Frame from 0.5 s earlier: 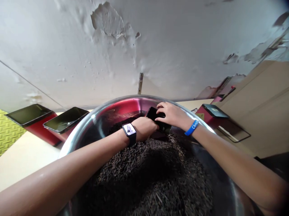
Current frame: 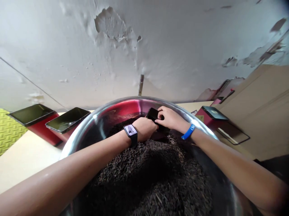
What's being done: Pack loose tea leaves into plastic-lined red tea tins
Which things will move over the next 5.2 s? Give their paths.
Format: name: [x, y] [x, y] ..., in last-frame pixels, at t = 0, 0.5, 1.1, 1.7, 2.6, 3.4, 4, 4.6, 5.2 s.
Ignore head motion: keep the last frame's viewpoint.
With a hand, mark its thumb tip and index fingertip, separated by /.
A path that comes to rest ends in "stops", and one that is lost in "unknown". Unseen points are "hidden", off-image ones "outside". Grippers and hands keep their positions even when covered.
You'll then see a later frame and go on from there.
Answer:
gold-lined tin lid: hidden [178, 127] [180, 129] [184, 133] stops
clear plastic liner bag: hidden [159, 129] [161, 124] [162, 118] [162, 116] [158, 116] [154, 117] [156, 113] [156, 110]
left hand: [156, 131]/[154, 131] [154, 135]/[150, 137] [155, 135]/[153, 138] [159, 124]/[153, 125] [156, 116]/[154, 115] [146, 109]/[151, 107] [139, 115]/[143, 112] [148, 121]/[145, 110] [147, 115]/[145, 111]
right hand: [157, 119]/[161, 120] [171, 115]/[175, 116] [157, 131]/[159, 133] [165, 109]/[161, 108] [172, 107]/[165, 109] [169, 120]/[162, 119] [161, 119]/[159, 116] [164, 121]/[158, 118] [164, 119]/[167, 114]

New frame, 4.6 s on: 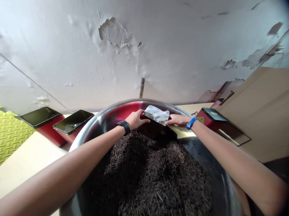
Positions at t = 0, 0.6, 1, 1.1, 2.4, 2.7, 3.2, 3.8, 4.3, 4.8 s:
red tea tin: [154, 125] [152, 124] [150, 124] [151, 124] [148, 125] [151, 131] [151, 133] [152, 135] [153, 127] [153, 128]
clear plastic liner bag: [156, 115] [156, 112] [156, 112] [156, 113] [149, 120] [151, 127] [152, 129] [153, 135] [154, 124] [153, 126]
left hand: [149, 122]/[146, 112] [148, 117]/[146, 113] [146, 113]/[147, 111] [146, 113]/[148, 110] [141, 109]/[140, 113] [142, 116]/[141, 119] [142, 117]/[141, 120] [150, 122]/[152, 122] [149, 115]/[153, 115] [149, 118]/[153, 117]
right hand: [164, 122]/[159, 120] [165, 120]/[167, 116] [167, 126]/[165, 124] [167, 130]/[163, 126] [159, 114]/[156, 117] [159, 113]/[157, 117] unknown

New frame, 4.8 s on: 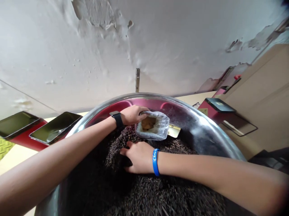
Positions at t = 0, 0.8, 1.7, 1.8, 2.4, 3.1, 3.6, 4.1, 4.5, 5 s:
red tea tin: [152, 128] [152, 120] [153, 131] [153, 131] [152, 130] [152, 130] [152, 130] [148, 118] [155, 128] [155, 128]
clear plastic liner bag: [153, 125] [154, 116] [153, 129] [153, 129] [152, 128] [152, 127] [152, 128] [147, 116] [155, 125] [155, 125]
handful of dark tea leaves: [126, 160] [130, 147] [149, 111] [149, 111] [149, 112] [154, 110] hidden hidden hidden hidden
left hand: [147, 116]/[152, 114] [146, 108]/[147, 109] [144, 115]/[144, 117] [144, 115]/[144, 117] [144, 114]/[144, 117] [146, 113]/[146, 115] [147, 112]/[147, 113] [177, 142]/[182, 143] [174, 185]/[176, 156] [170, 179]/[177, 166]
right hand: [124, 171]/[123, 154] [126, 157]/[121, 143] [145, 117]/[141, 111] [145, 116]/[142, 109] [146, 117]/[143, 109] [146, 114]/[148, 112] [146, 115]/[145, 109] [150, 108]/[152, 114] stops

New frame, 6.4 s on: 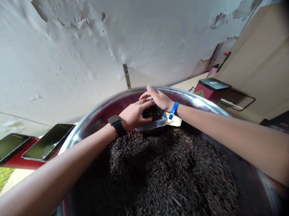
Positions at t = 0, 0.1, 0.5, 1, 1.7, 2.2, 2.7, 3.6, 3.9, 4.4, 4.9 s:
handful of dark tea leaves: hidden hidden hidden hidden hidden hidden hidden [175, 160] [175, 159] [164, 128] [149, 110]
left hand: [152, 118]/[156, 106] [153, 118]/[156, 108] [154, 118]/[156, 109] [153, 117]/[156, 108] [151, 112]/[157, 106] [152, 110]/[155, 108] [160, 116]/[173, 110] [180, 175]/[172, 157] [183, 174]/[181, 157] [174, 139]/[177, 125] [153, 116]/[152, 108]

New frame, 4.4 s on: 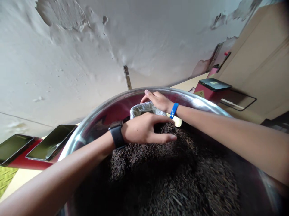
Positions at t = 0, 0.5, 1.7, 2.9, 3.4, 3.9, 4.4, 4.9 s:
handful of dark tea leaves: [165, 128] [150, 111] [149, 115] hidden hidden hidden hidden hidden
handful of dark tea leaves: hidden hidden hidden hidden hidden [128, 112] [125, 97] [145, 109]
left hand: [174, 139]/[177, 125] [154, 116]/[153, 108] [150, 113]/[155, 107] unknown

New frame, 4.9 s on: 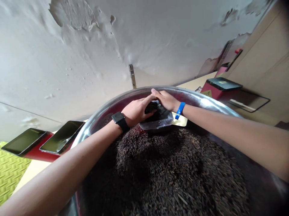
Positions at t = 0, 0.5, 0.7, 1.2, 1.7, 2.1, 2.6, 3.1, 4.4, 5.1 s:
handful of dark tea leaves: hidden hidden hidden hidden hidden hidden [133, 99] [154, 112] hidden hidden
left hand: [155, 112]/[158, 99] [152, 109]/[159, 99] [155, 108]/[160, 100] [135, 100]/[134, 100] [144, 136]/[138, 131] [139, 138]/[140, 132] [138, 102]/[132, 98] [156, 115]/[160, 108] [194, 181]/[194, 149] [195, 188]/[191, 160]
right hand: [153, 89]/[153, 102] [153, 89]/[153, 102] [154, 89]/[151, 103] [153, 89]/[147, 98] [153, 89]/[147, 98] [153, 89]/[147, 99] [152, 89]/[148, 99] [152, 90]/[147, 100] [154, 87]/[149, 100] [153, 89]/[149, 101]

